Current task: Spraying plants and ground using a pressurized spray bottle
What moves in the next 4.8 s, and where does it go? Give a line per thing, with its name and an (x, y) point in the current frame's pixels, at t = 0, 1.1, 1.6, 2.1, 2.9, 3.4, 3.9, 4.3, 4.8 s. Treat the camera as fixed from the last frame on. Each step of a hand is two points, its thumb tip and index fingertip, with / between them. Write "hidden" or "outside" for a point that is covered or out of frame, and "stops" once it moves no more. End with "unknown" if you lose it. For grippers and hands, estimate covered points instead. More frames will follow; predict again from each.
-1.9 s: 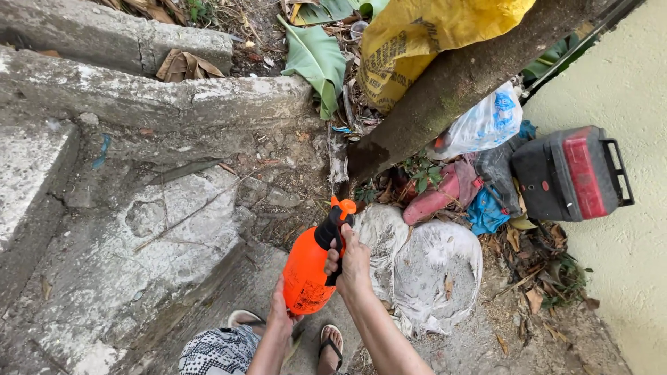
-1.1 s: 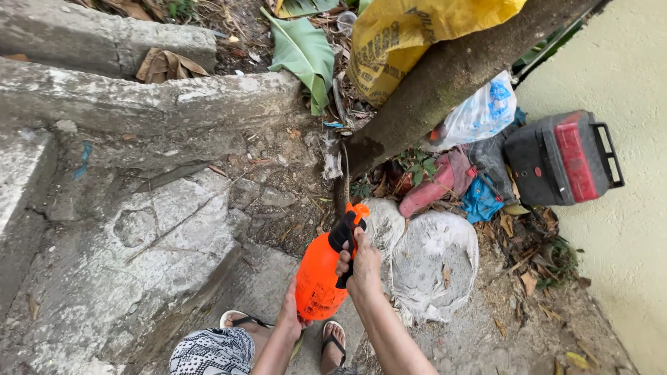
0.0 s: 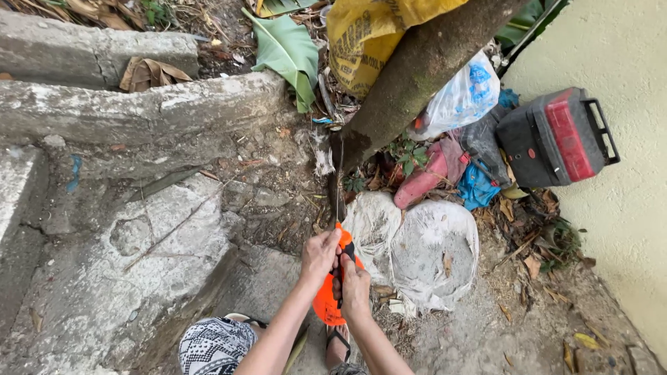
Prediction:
orange pump spray bottle: (333, 283) (340, 278) (339, 274) (340, 280) (350, 268) (347, 281) (347, 280) (356, 290) (360, 294)
left hand: (338, 233)/(341, 249) (346, 231)/(339, 247) (340, 223)/(337, 237) (347, 222)/(344, 241) (358, 229)/(353, 248) (356, 228)/(355, 243) (359, 225)/(357, 240) (363, 249)/(359, 256) (319, 254)/(322, 263)
right hand: (346, 258)/(343, 275) (332, 264)/(334, 267) (331, 279)/(332, 277) (334, 281)/(336, 274) (341, 278)/(345, 282) (343, 284)/(346, 286) (346, 278)/(348, 279) (360, 270)/(353, 275) (331, 277)/(325, 269)

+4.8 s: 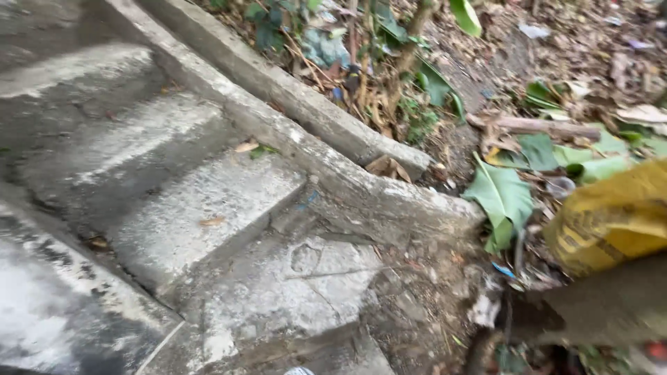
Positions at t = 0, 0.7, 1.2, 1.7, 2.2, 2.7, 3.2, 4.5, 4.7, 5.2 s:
left hand: (452, 333)/(449, 343) outside/(487, 371) (484, 372)/(481, 367) outside/(476, 372) outside outside outside outside/(460, 365) outside/(459, 359) outside/(461, 361)
right hand: (447, 363)/(445, 351) outside outside outside outside outside outside (493, 369)/outside (485, 356)/(471, 374) (490, 359)/(476, 373)

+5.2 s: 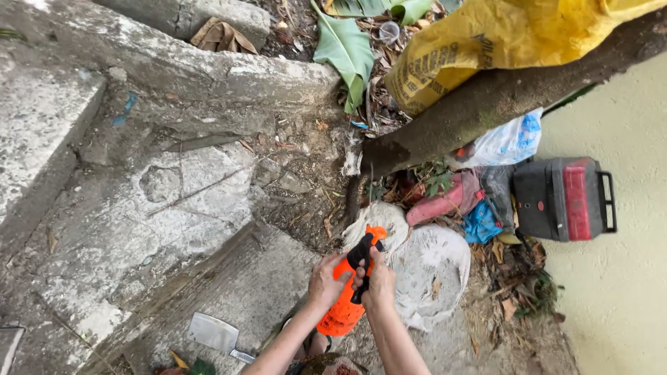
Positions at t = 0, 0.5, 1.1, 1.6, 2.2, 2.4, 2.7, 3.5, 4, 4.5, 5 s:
orange pump spray bottle: (347, 290) (353, 275) (347, 263) (351, 262) (416, 317) (422, 326) (425, 328) (428, 326) (432, 326) (434, 326) (430, 329)
left hand: (351, 272)/(347, 254) (355, 270)/(353, 247) (317, 253)/(309, 260) (315, 250)/(311, 262) (392, 298)/(377, 291) (421, 312)/(409, 300) (445, 313)/(424, 292) (445, 302)/(422, 286) (451, 307)/(429, 286) (451, 304)/(428, 283) (443, 305)/(424, 286)
right hand: (372, 248)/(362, 263) (384, 242)/(371, 256) (400, 245)/(384, 255) (404, 246)/(389, 257) (425, 294)/(420, 305) (440, 306)/(431, 321) (443, 308)/(434, 320) (440, 303)/(432, 315) (448, 304)/(440, 316) (450, 302)/(441, 312) (441, 302)/(433, 314)

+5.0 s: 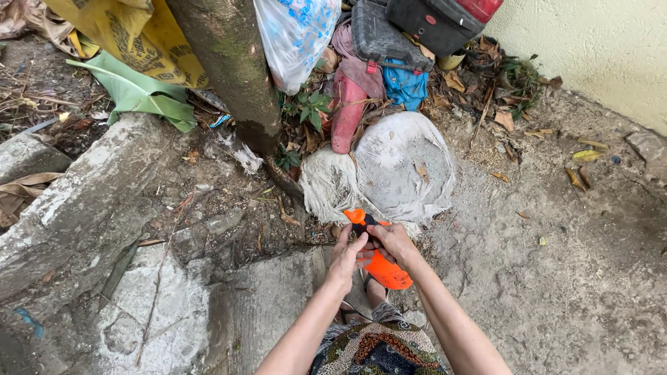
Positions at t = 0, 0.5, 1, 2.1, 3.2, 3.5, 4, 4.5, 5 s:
orange pump spray bottle: (384, 258) (377, 254) (383, 258) (379, 256) (376, 261) (375, 262) (375, 261) (381, 258) (386, 245)
left hand: (366, 233)/(352, 225) (363, 231)/(347, 221) (369, 235)/(354, 227) (365, 234)/(349, 226) (361, 242)/(344, 234) (363, 238)/(345, 230) (363, 239)/(346, 231) (370, 234)/(355, 228) (374, 221)/(359, 216)
right hand: (369, 228)/(374, 243) (364, 225)/(369, 240) (371, 227)/(375, 243) (365, 227)/(368, 242) (360, 232)/(364, 247) (361, 227)/(364, 243) (362, 229)/(365, 244) (370, 223)/(372, 237) (378, 209)/(384, 224)

